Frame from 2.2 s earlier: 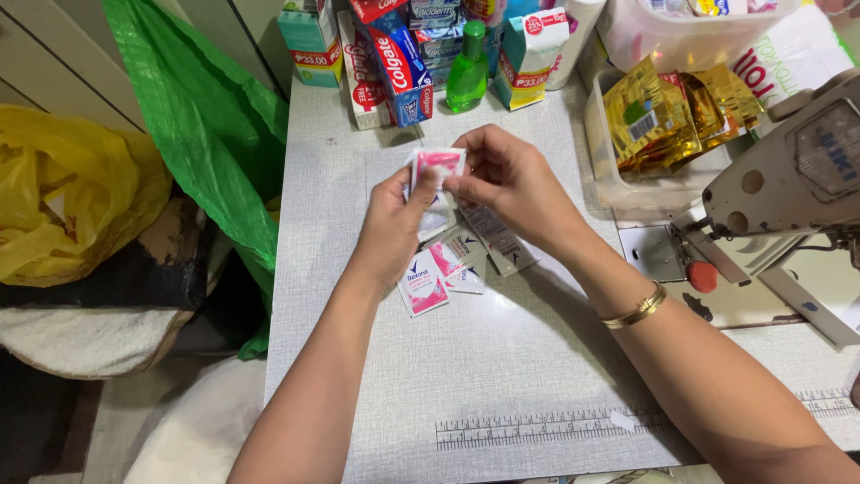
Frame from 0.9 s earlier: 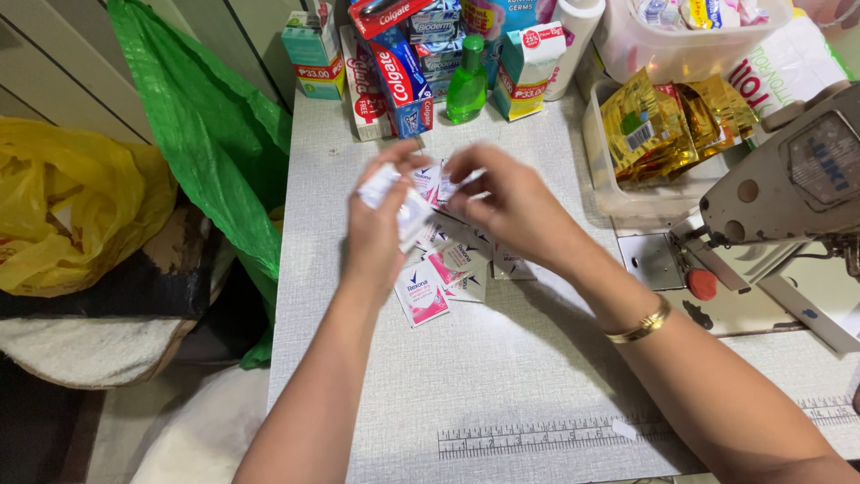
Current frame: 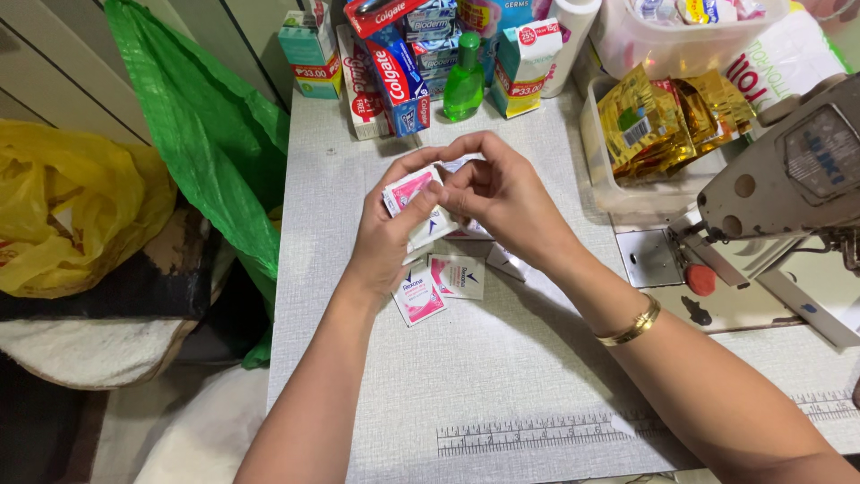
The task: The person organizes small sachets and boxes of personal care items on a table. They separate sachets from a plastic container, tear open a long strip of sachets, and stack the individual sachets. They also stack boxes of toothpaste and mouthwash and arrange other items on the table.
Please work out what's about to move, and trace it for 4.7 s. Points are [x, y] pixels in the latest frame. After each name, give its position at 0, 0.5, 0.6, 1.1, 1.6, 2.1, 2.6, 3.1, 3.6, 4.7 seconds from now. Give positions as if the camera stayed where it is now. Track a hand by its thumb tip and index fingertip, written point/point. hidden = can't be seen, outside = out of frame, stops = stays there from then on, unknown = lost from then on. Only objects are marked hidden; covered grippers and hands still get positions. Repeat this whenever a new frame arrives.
stack of pink and white Rexona sachets: [419, 208] [354, 187] [362, 197] [415, 229] [352, 188] [392, 212] [404, 211] [415, 222] [353, 196] [350, 202]
pink and white Rexona sachet: [418, 294] [409, 289] [414, 286] [419, 227] hidden hidden hidden hidden hidden hidden
pink and white Rexona sachet: [458, 276] [458, 276] [458, 276] [458, 276] [448, 279] [450, 206] [409, 209] hidden hidden hidden
pink and white Rexona sachet: [508, 261] [508, 261] [508, 261] [508, 261] [508, 261] [508, 261] [503, 252] [461, 207] hidden hidden
left hand: [428, 182]/[438, 152] [347, 149]/[353, 133] [344, 151]/[365, 154] [432, 210]/[438, 177] [358, 165]/[342, 134] [412, 176]/[422, 162] [419, 184]/[421, 157] [447, 204]/[456, 178] [356, 163]/[349, 129] [346, 168]/[341, 142]
right hand: [441, 190]/[441, 169] [420, 298]/[395, 251] [421, 295]/[405, 255] [438, 202]/[439, 186] [443, 271]/[442, 232] [463, 192]/[464, 197] [518, 265]/[512, 210] [466, 215]/[476, 201] [440, 227]/[430, 205] [429, 228]/[423, 194]

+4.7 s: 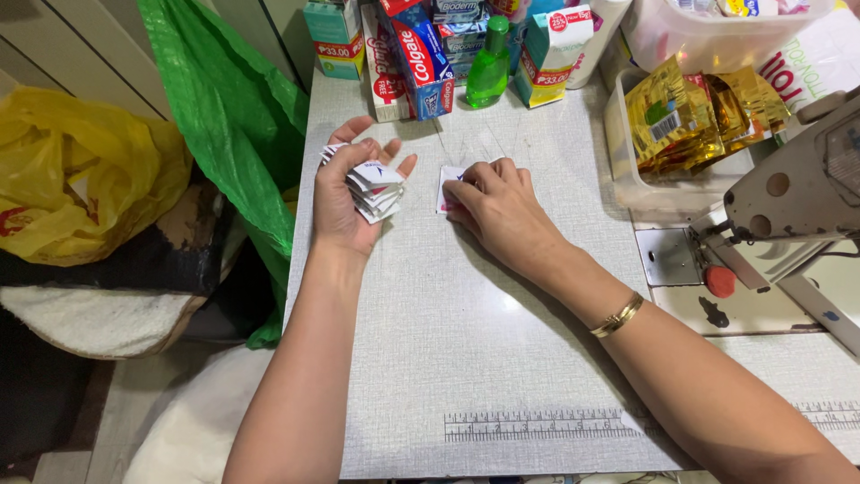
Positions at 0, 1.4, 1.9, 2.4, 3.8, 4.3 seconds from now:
stack of pink and white Rexona sachets: [370, 184] [422, 199] [398, 196] [434, 207] [444, 207] [415, 204]
left hand: [368, 149]/[364, 122] [427, 174]/[445, 144] [405, 151]/[416, 138] [454, 184]/[470, 157] [452, 179]/[468, 154] [418, 168]/[428, 147]
right hand: [448, 215]/[444, 180] [491, 181]/[489, 156] [514, 159]/[523, 158] [462, 184]/[478, 154] [470, 180]/[479, 165] [505, 236]/[509, 204]

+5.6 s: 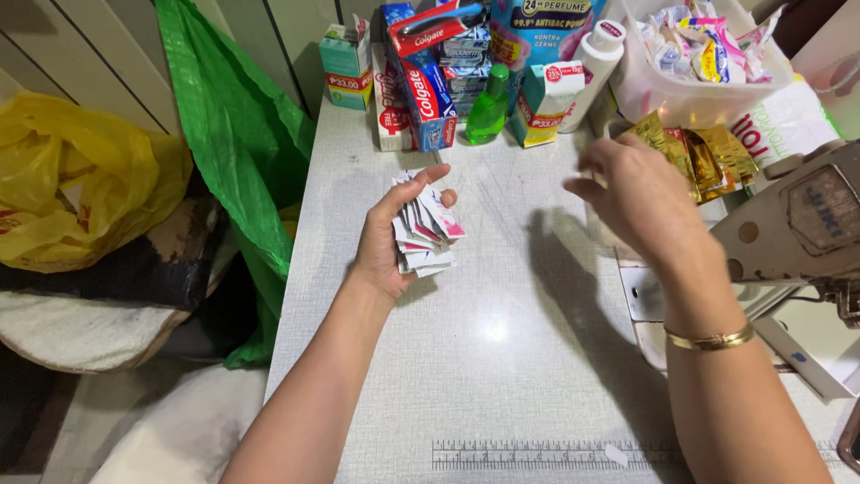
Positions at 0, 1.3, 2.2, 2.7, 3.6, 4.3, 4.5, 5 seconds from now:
stack of pink and white Rexona sachets: [425, 226] [348, 203] [338, 199] [353, 202] [331, 200] [329, 195] [349, 188] [469, 232]
clear rectangular plastic container: [665, 208] [478, 289] [490, 315] stops
bunch of gold coffee sachets: [692, 159] [474, 256] [423, 267] [438, 275] [506, 184] [585, 193] stops
left hand: [417, 183]/[448, 169] [328, 160]/[356, 137] [316, 156]/[332, 147] [338, 167]/[345, 160] [309, 157]/[319, 156] [307, 152]/[309, 140] [361, 164]/[342, 131] [503, 221]/[475, 175]
right hand: [563, 193]/[582, 174] [499, 371]/[489, 363] [444, 285]/[448, 248] [425, 303]/[432, 241] [529, 188]/[525, 171] [556, 173]/[590, 122] [524, 184]/[548, 108] [512, 219]/[454, 186]

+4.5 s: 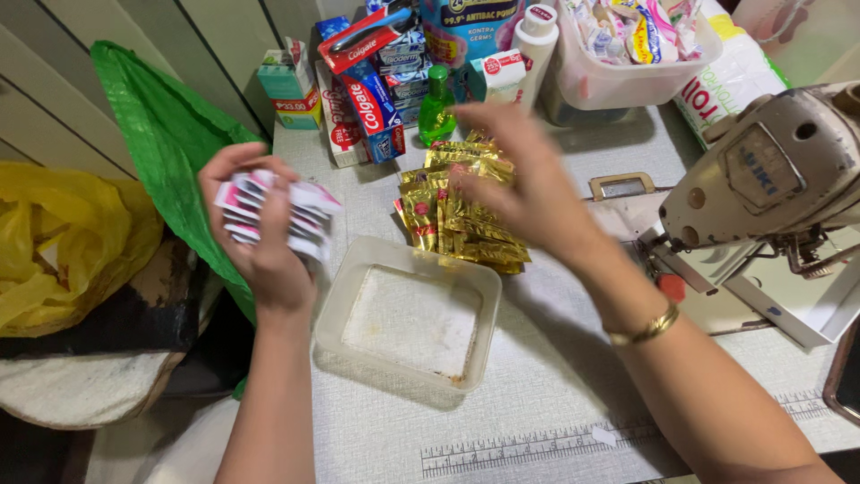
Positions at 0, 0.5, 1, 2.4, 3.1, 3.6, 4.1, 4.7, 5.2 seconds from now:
stack of pink and white Rexona sachets: [277, 215] [394, 242] [420, 225] [428, 225] [755, 336] hidden hidden hidden hidden
clear rectangular plastic container: [408, 317] [408, 317] [408, 317] [408, 317] [408, 317] [408, 317] [408, 317] [464, 321] [446, 316]
single gold coffee sachet: hidden hidden hidden hidden [536, 193] [536, 193] [536, 193] [521, 200] [468, 191]
left hand: [283, 190]/[261, 160] [420, 227]/[390, 185] [446, 244]/[400, 162] [443, 258]/[400, 148] [378, 219]/[399, 154] [400, 195]/[415, 163] [380, 167]/[375, 154] [427, 277]/[423, 273] [406, 224]/[410, 210]
right hand: [452, 184]/[461, 106] [430, 223]/[382, 197] [432, 208]/[409, 183] [428, 199]/[408, 192] [736, 356]/[724, 299] [816, 239]/[851, 204] [752, 290]/[768, 247] [517, 218]/[508, 156] [504, 196]/[495, 174]

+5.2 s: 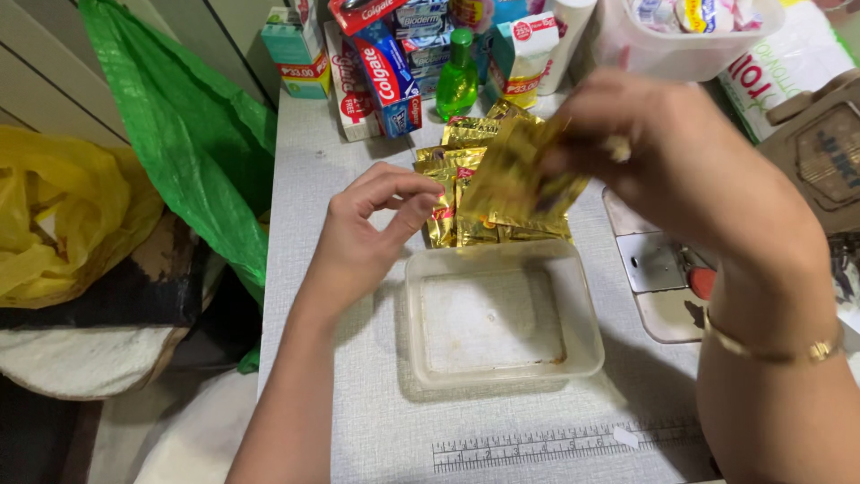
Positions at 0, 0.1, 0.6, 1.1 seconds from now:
single gold coffee sachet: [521, 172] [494, 241] [444, 265] [441, 263]
left hand: [433, 207]/[436, 191] [435, 233]/[443, 197] [432, 275]/[431, 246] [430, 270]/[436, 239]
right hand: [549, 178]/[539, 152] [511, 230]/[500, 205] [510, 191]/[515, 159] [521, 220]/[517, 132]

